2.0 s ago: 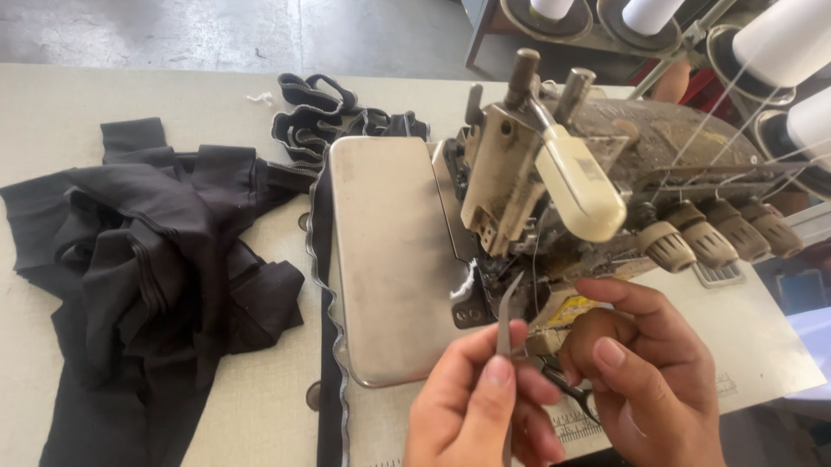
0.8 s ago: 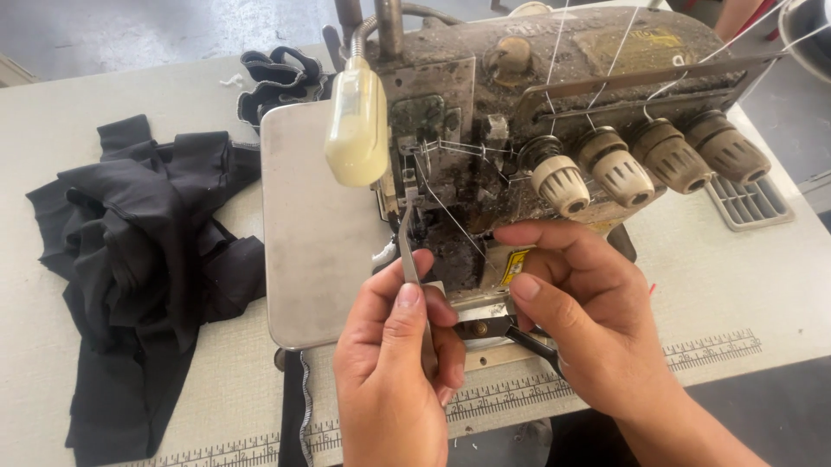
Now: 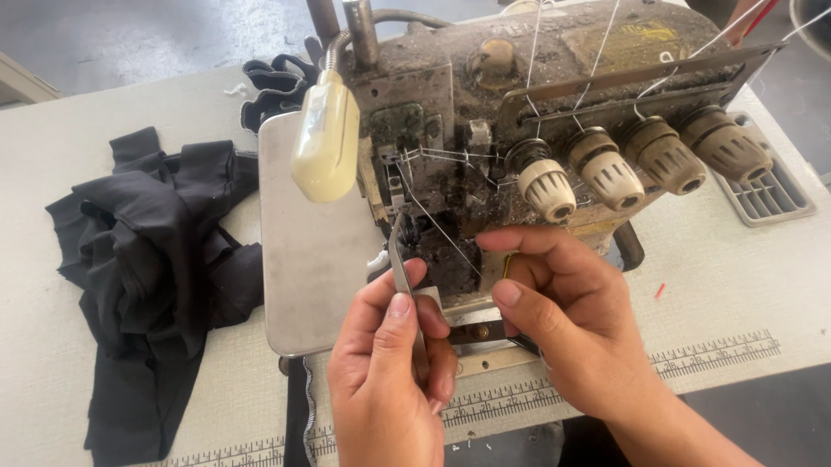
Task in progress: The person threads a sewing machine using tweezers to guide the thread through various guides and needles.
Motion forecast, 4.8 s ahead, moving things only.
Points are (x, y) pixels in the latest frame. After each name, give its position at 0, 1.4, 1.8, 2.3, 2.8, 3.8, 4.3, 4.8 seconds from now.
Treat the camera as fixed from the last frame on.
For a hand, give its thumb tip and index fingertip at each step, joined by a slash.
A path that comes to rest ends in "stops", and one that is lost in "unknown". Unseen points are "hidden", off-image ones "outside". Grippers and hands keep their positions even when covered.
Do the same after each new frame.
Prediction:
curved metal tweezers: (403, 285) (328, 302) (376, 279) (379, 281) (321, 258) (413, 225) (432, 197) (445, 204)
white thread strand: (444, 233) (364, 254) (403, 226) (402, 230) (384, 217) (409, 165) hidden hidden
left hand: (399, 297)/(424, 268) (326, 318)/(353, 289) (374, 295)/(403, 267) (373, 290)/(407, 265) (356, 256)/(339, 249) (321, 162)/(337, 213) (329, 162)/(352, 205) (340, 148)/(366, 213)
right hand: (501, 284)/(482, 239) (407, 294)/(399, 289) (434, 271)/(432, 278) (422, 274)/(422, 297) (394, 257)/(408, 297) (422, 211)/(450, 272) (425, 204)/(455, 279) (423, 208)/(448, 283)

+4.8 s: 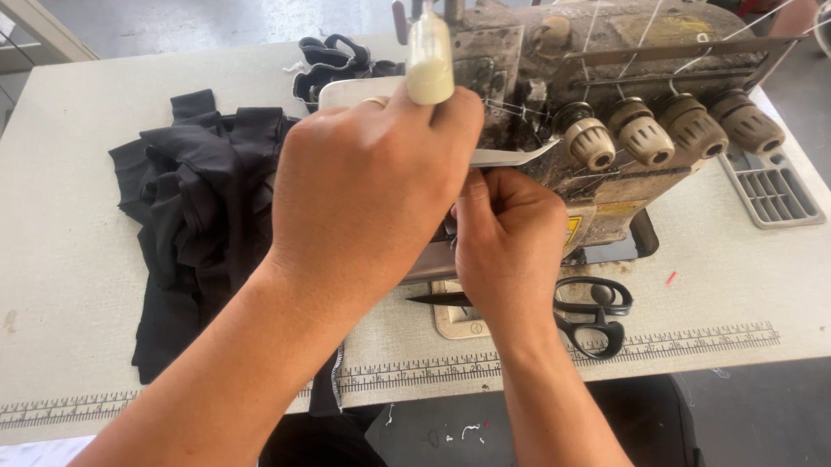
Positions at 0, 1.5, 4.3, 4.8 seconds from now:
curved metal tweezers: (491, 158) (517, 160) hidden hidden
left hand: (404, 102)/(422, 158) (453, 99)/(447, 122) unknown

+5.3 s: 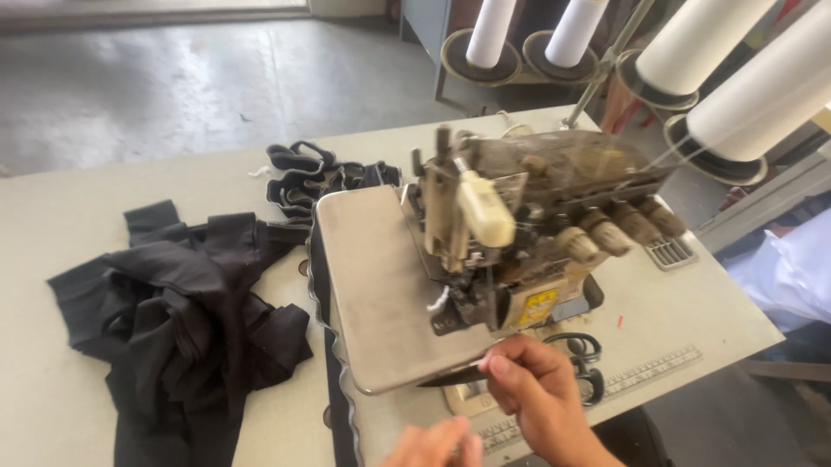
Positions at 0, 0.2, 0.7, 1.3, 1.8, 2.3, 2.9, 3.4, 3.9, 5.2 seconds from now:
curved metal tweezers: hidden (391, 384) (403, 295) (401, 314) (402, 321) (400, 329) (368, 329) (372, 329) (384, 345) (390, 331)
black-handled scissors: (552, 363) (552, 363) (552, 363) (483, 278) (555, 319) (569, 317) (498, 285) (477, 288) stops
white thread strand: (492, 305) (449, 288) (433, 244) (423, 223) (428, 230) (432, 226) (405, 243) (396, 235) (399, 236) (407, 219)
left hand: (471, 431)/(462, 417) (422, 356)/(429, 342) (448, 286)/(450, 290) (431, 292)/(426, 282) (428, 298)/(426, 298) (433, 303)/(435, 311) (389, 305)/(389, 317) (384, 308)/(380, 313) (382, 310)/(380, 316) (391, 298)/(388, 300)
right hand: (496, 361)/(487, 371) (462, 344)/(447, 348) (463, 359)/(449, 350) (516, 309)/(501, 276) (569, 329)/(565, 345) (592, 359)/(574, 355) (517, 310)/(498, 288) (568, 162)/(562, 163) (569, 157)/(558, 168) (558, 165)/(553, 154)

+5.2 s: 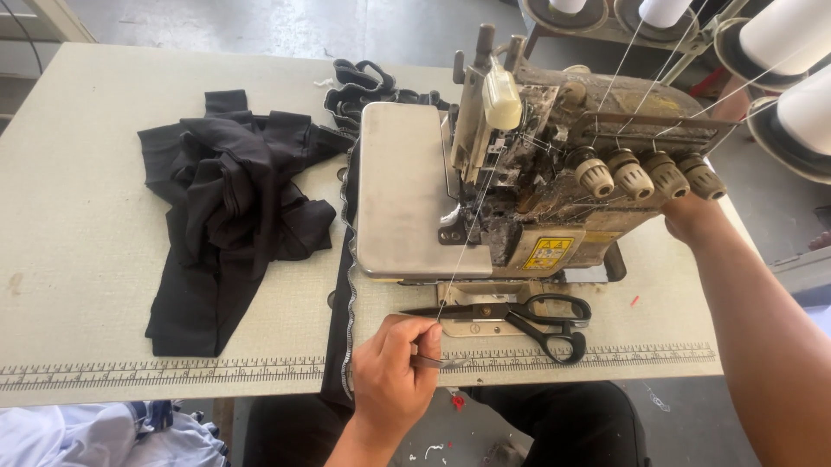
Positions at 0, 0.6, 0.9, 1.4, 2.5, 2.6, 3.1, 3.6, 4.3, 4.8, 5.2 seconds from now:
curved metal tweezers: (427, 362) (482, 392) (487, 292) (504, 271) (502, 269) (495, 260) (513, 274) (472, 272) (473, 274) (382, 230) (368, 314)
white thread strand: (462, 253) (495, 249) stops
metal presser foot arm: (460, 208) (460, 208) (460, 208) (474, 217) (465, 218) (458, 207) (458, 224) (454, 223) (453, 222) (399, 189) (398, 146)
left hand: (434, 330)/(430, 330) (492, 360)/(481, 348) (483, 277)/(471, 272) (508, 271)/(468, 275) (491, 271)/(470, 274) (491, 276)/(468, 269) (496, 287)/(477, 283) (470, 284)/(448, 282) (475, 276)/(460, 261) (371, 241)/(376, 223) (371, 290)/(368, 284)
right hand: (639, 198)/(635, 184) (742, 277)/(696, 264) (528, 24)/(528, 42) (477, 106)/(494, 104) (456, 135)/(498, 110) (455, 150)/(486, 119) (446, 158)/(480, 115) (445, 146)/(490, 115) (448, 141)/(474, 107) (442, 138)/(466, 105) (453, 112)/(479, 77)

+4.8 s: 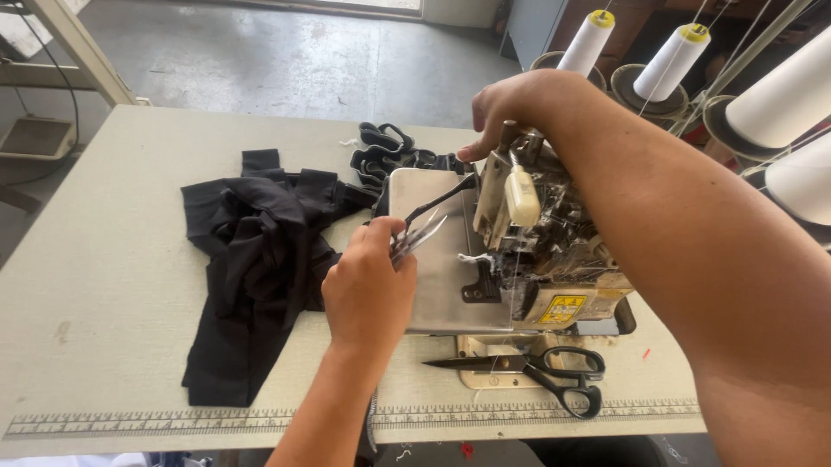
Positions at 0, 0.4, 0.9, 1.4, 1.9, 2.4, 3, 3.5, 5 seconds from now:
curved metal tweezers: (409, 244) (400, 314) (402, 372) (408, 356) (410, 353) (483, 338) (434, 384) (426, 375) (439, 370)
black-handled scissors: (530, 365) (530, 365) (530, 365) (530, 365) (541, 322) (562, 338) (523, 424) (507, 421) (502, 427)
white thread strand: (514, 288) (514, 288) (514, 288) (514, 288) (514, 288) (514, 288) (497, 267) stops
metal presser foot arm: (428, 206) (432, 158) stops
left hand: (399, 253)/(403, 238) (403, 293)/(400, 288) (403, 340)/(402, 336) (410, 336)/(401, 330) (414, 337)/(408, 329) (489, 343)/(487, 345) (465, 371)/(476, 385) (458, 368)/(466, 389) (471, 368)/(488, 381)
right hand: (462, 165)/(481, 139) (473, 143)/(494, 115) (772, 89)/(783, 39) (678, 292)/(676, 296) (555, 330)/(544, 311) (600, 375)/(594, 367) outside outside outside

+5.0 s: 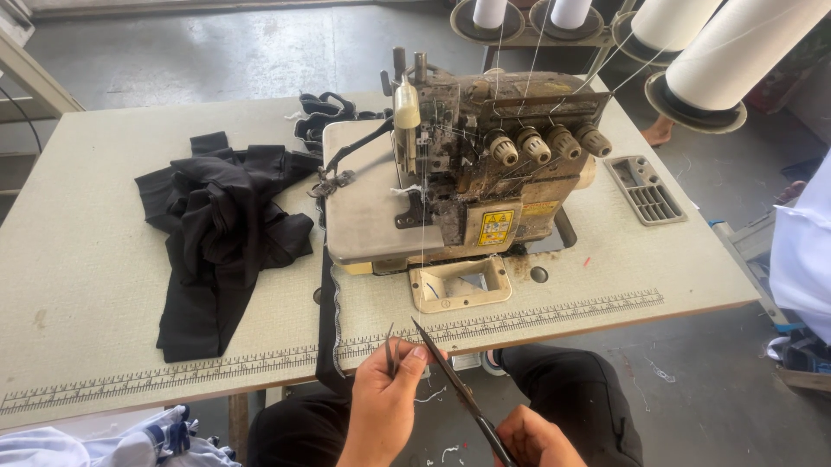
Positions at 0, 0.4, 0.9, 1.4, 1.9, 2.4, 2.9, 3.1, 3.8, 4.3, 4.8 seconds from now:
curved metal tweezers: (392, 357) (385, 374) (383, 389) (419, 296) (438, 342) (420, 341) (389, 343) (335, 344) (396, 358) (419, 363) (410, 350)
black-handled scissors: (467, 400) (487, 397) (551, 311) (500, 287) (486, 289) stops
white thread strand: (423, 246) (418, 243) (418, 243) (418, 243) (426, 247) (427, 227) (438, 243) (441, 242) (432, 243) (424, 250) (422, 254)
left hand: (422, 350)/(441, 359) (411, 368)/(426, 374) (414, 381)/(397, 368) (419, 304)/(413, 289) (427, 345)/(431, 337) (401, 343)/(410, 333) (395, 339)/(390, 307) (365, 341)/(350, 310) (398, 373)/(397, 337) (417, 385)/(425, 335) (413, 366)/(426, 334)
right hand: outside/(503, 452) outside/(529, 448) (591, 355)/(583, 329) (537, 319)/(524, 296) (506, 314)/(480, 301) (430, 323)/(418, 310) (435, 343)/(438, 339) (444, 341)/(448, 343) (453, 322)/(453, 326) (445, 333)/(447, 331) (443, 334)/(444, 332)

